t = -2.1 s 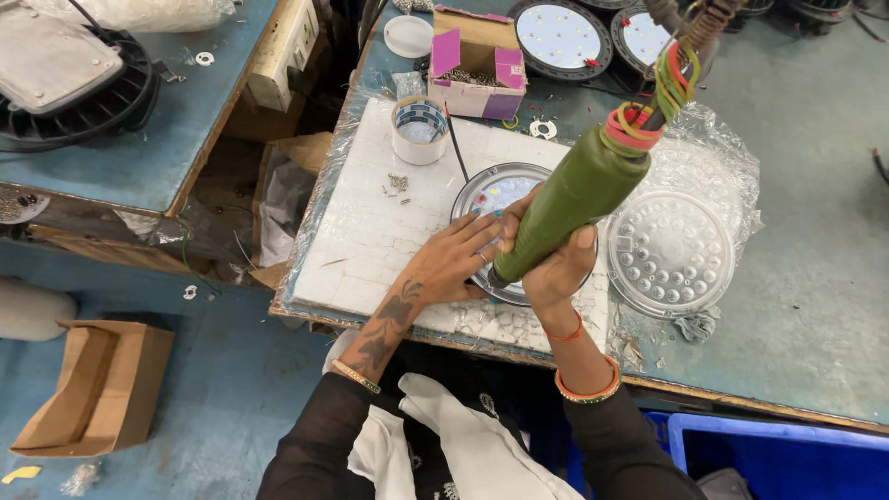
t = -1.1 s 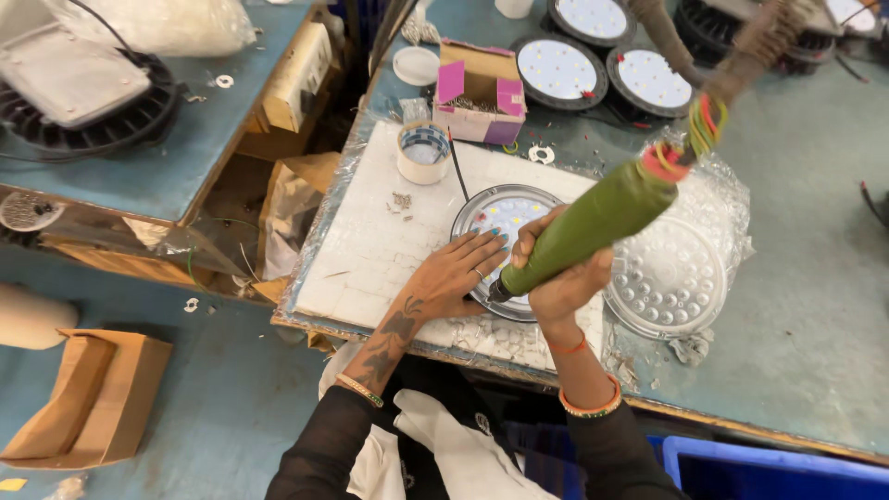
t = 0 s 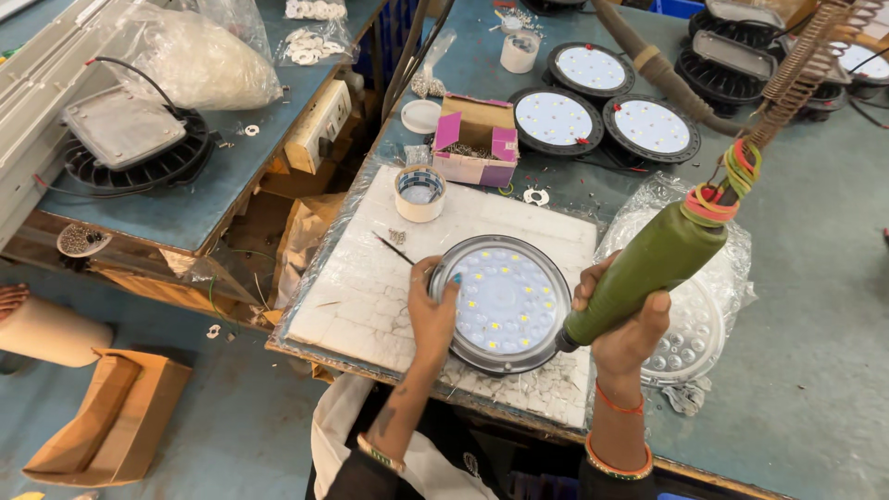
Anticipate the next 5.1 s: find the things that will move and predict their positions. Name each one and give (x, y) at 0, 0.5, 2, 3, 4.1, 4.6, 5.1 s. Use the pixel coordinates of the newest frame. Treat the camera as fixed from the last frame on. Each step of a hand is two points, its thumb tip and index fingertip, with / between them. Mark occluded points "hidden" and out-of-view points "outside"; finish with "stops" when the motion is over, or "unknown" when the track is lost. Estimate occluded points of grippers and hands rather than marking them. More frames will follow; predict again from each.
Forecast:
green electric screwdriver: (646, 271) (627, 266) (627, 272) (638, 270) (627, 268) (626, 265) (654, 252)
round LED lamp with clear lens cover: (501, 300) (501, 285) stops
left hand: (455, 282)/(441, 262) (444, 287)/(435, 268) (472, 268)/(477, 249) (497, 286)/(489, 282) (501, 282)/(496, 277) (508, 292)/(503, 287) (507, 309)/(498, 296)
right hand: (668, 300)/(610, 265) (654, 295)/(598, 262) (650, 298)/(592, 267) (661, 299)/(605, 263) (648, 298)/(592, 263) (651, 295)/(592, 266) (698, 285)/(603, 259)

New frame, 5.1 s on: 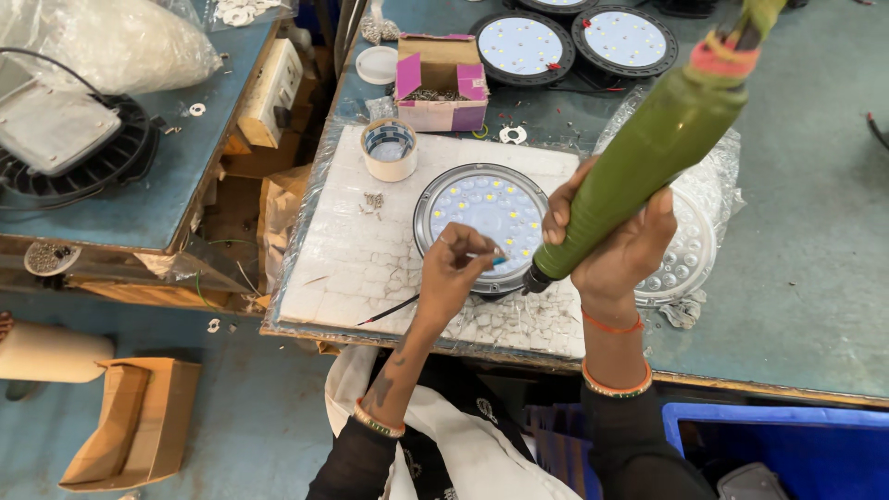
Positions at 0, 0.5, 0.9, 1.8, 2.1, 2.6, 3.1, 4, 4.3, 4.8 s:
green electric screwdriver: (633, 169) (624, 129) (616, 133) (599, 160) (593, 169) (565, 189) (567, 194) (567, 200) (566, 210) (589, 188)
small metal screw: (497, 256) (507, 267) (505, 270) (507, 281) hidden hidden hidden hidden hidden hidden
left hand: (492, 255)/(481, 243) (500, 273)/(488, 260) (500, 275)/(488, 262) (508, 286)/(505, 253) (489, 301)/(495, 254) (469, 307)/(490, 258) (479, 307)/(491, 261) (478, 289)/(495, 260) (479, 286)/(493, 260) (479, 284)/(491, 251)
right hand: (682, 197)/(582, 186) (671, 152)/(570, 155) (659, 160)/(562, 158) (632, 191)/(560, 176) (623, 197)/(552, 185) (584, 218)/(532, 190) (581, 226)/(530, 195) (588, 231)/(528, 204) (582, 233)/(527, 218) (616, 211)/(557, 190)

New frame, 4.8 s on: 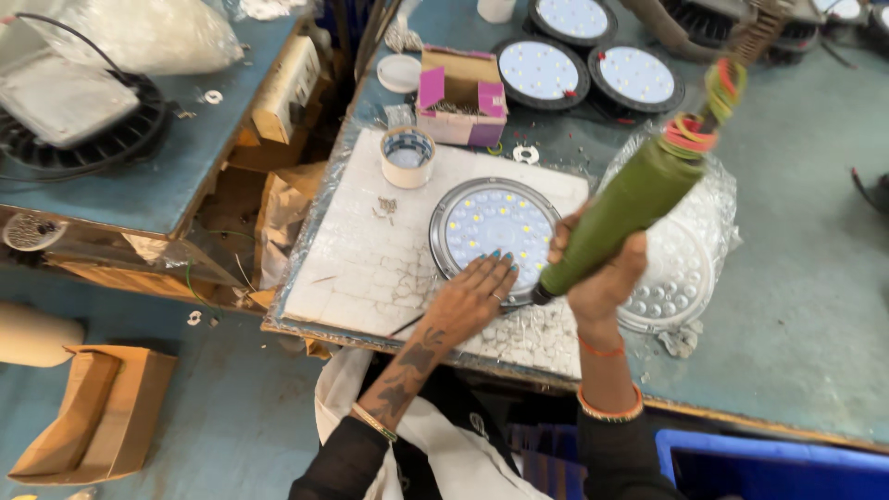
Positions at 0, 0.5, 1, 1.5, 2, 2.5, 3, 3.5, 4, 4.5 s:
green electric screwdriver: (622, 214) (683, 218) (670, 221) (687, 222) (680, 215) (625, 189) (573, 185) (561, 186) (553, 186) (548, 194)
small metal screw: hidden hidden hidden (393, 220) (444, 249) (490, 279) (487, 278) (485, 279) hidden hidden
left hand: (495, 298)/(510, 266) (545, 298)/(532, 257) (402, 222)/(393, 212) (396, 222)/(398, 214) (444, 252)/(439, 239) (484, 289)/(489, 274) (483, 291)/(486, 277) (483, 291)/(482, 282) (486, 305)/(481, 280) (487, 301)/(482, 277)
right hand: (650, 238)/(588, 212) (715, 243)/(647, 221) (701, 243)/(634, 214) (721, 246)/(652, 221) (712, 240)/(641, 216) (655, 215)/(585, 190) (601, 209)/(538, 183) (586, 208)/(527, 185) (572, 209)/(518, 188) (569, 212)/(517, 192)

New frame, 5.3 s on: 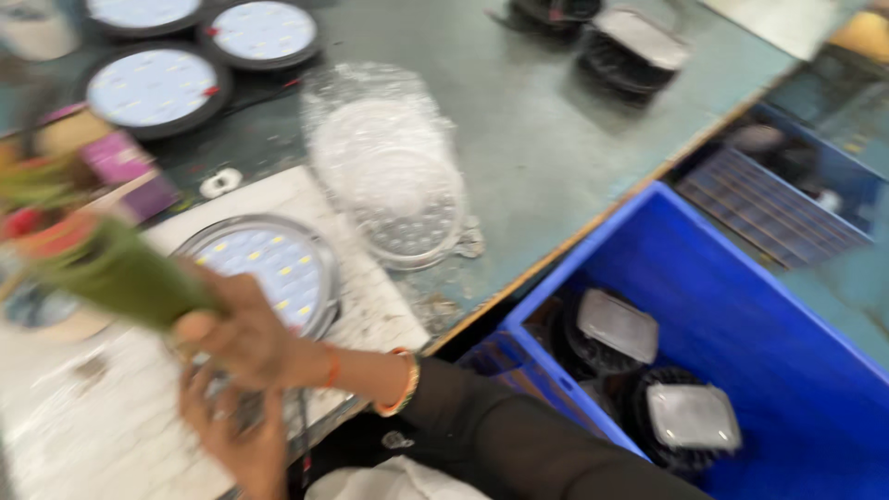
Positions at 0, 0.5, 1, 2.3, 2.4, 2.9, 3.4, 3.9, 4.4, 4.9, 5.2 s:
green electric screwdriver: (118, 274) (203, 292) (199, 290) (260, 294) (260, 297) (259, 284) (257, 277) (266, 278) (304, 112) (251, 125) (254, 129)
round LED lamp with clear lens cover: (250, 289) (234, 308) (235, 303) (252, 307) (255, 307) (250, 308) (252, 311) (244, 319) (248, 307) stops
left hand: (276, 381)/(245, 378) (272, 386)/(242, 378) (274, 384)/(240, 375) (280, 384)/(232, 327) (282, 383)/(233, 324) (280, 386)/(227, 324) (281, 385)/(230, 326) (284, 383)/(231, 334) (311, 292)/(252, 255) (312, 291)/(259, 254) (311, 290)/(260, 254)
right hand: (198, 332)/(161, 277) (231, 315)/(176, 314) (232, 313)/(176, 315) (288, 327)/(239, 313) (284, 326)/(237, 313) (289, 308)/(236, 293) (287, 305)/(236, 294) (299, 285)/(237, 291) (351, 125)/(285, 133) (287, 131)/(230, 139) (288, 137)/(236, 144)

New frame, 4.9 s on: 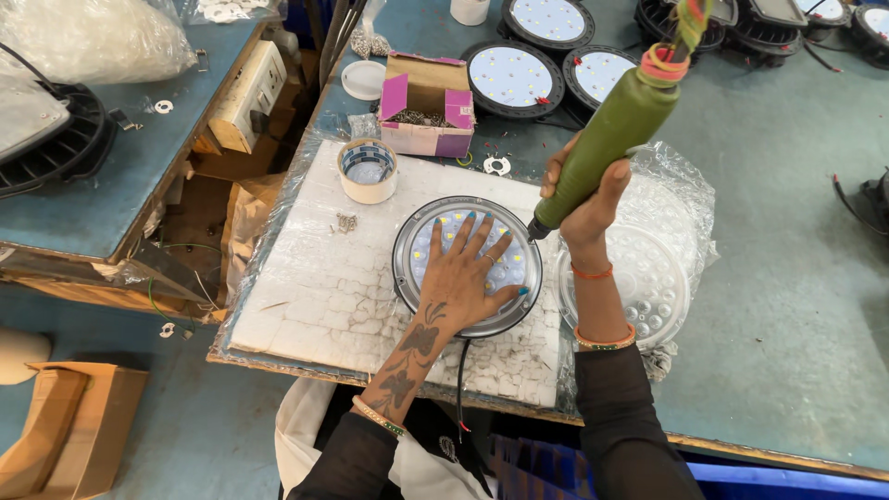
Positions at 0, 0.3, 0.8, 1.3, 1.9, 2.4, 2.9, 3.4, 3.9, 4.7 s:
green electric screwdriver: (604, 149) (604, 152) (608, 147) (607, 152) (587, 121) (531, 84) (534, 90) (522, 94) (467, 88) (453, 104)
right hand: (633, 170)/(574, 147) (631, 175)/(575, 153) (631, 168)/(579, 148) (638, 172)/(585, 144) (619, 136)/(562, 121) (555, 87)/(510, 90) (562, 96)/(512, 94) (538, 103)/(499, 106) (498, 93)/(444, 96) (480, 110)/(430, 108)

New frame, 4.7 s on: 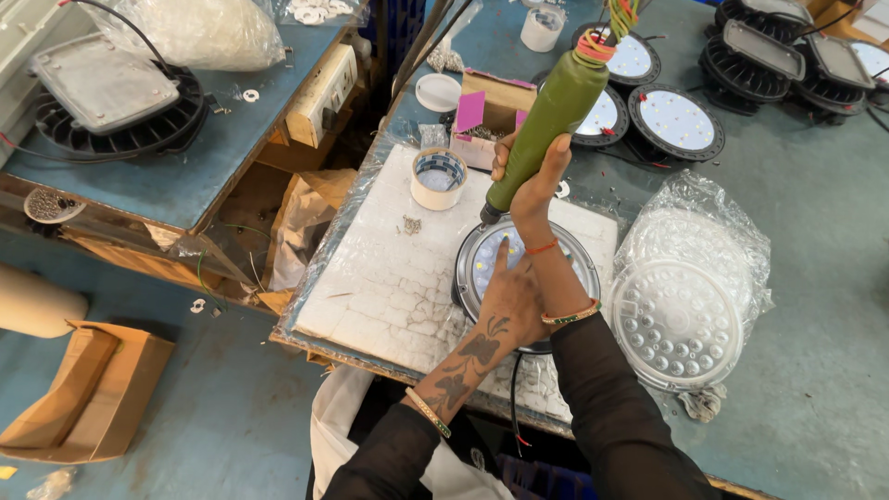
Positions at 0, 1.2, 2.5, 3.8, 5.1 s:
green electric screwdriver: (545, 133) (767, 210) (724, 262) (652, 236) (617, 246)
small metal screw: hidden hidden (398, 230) (518, 336) hidden
left hand: (572, 317)/(566, 253) (512, 247)/(494, 210) (394, 234)/(394, 229) (512, 343)/(508, 319) (510, 364)/(505, 310)
right hand: (572, 142)/(519, 134) (831, 247)/(700, 234) (767, 293)/(673, 265) (702, 268)/(598, 246) (655, 277)/(579, 240)

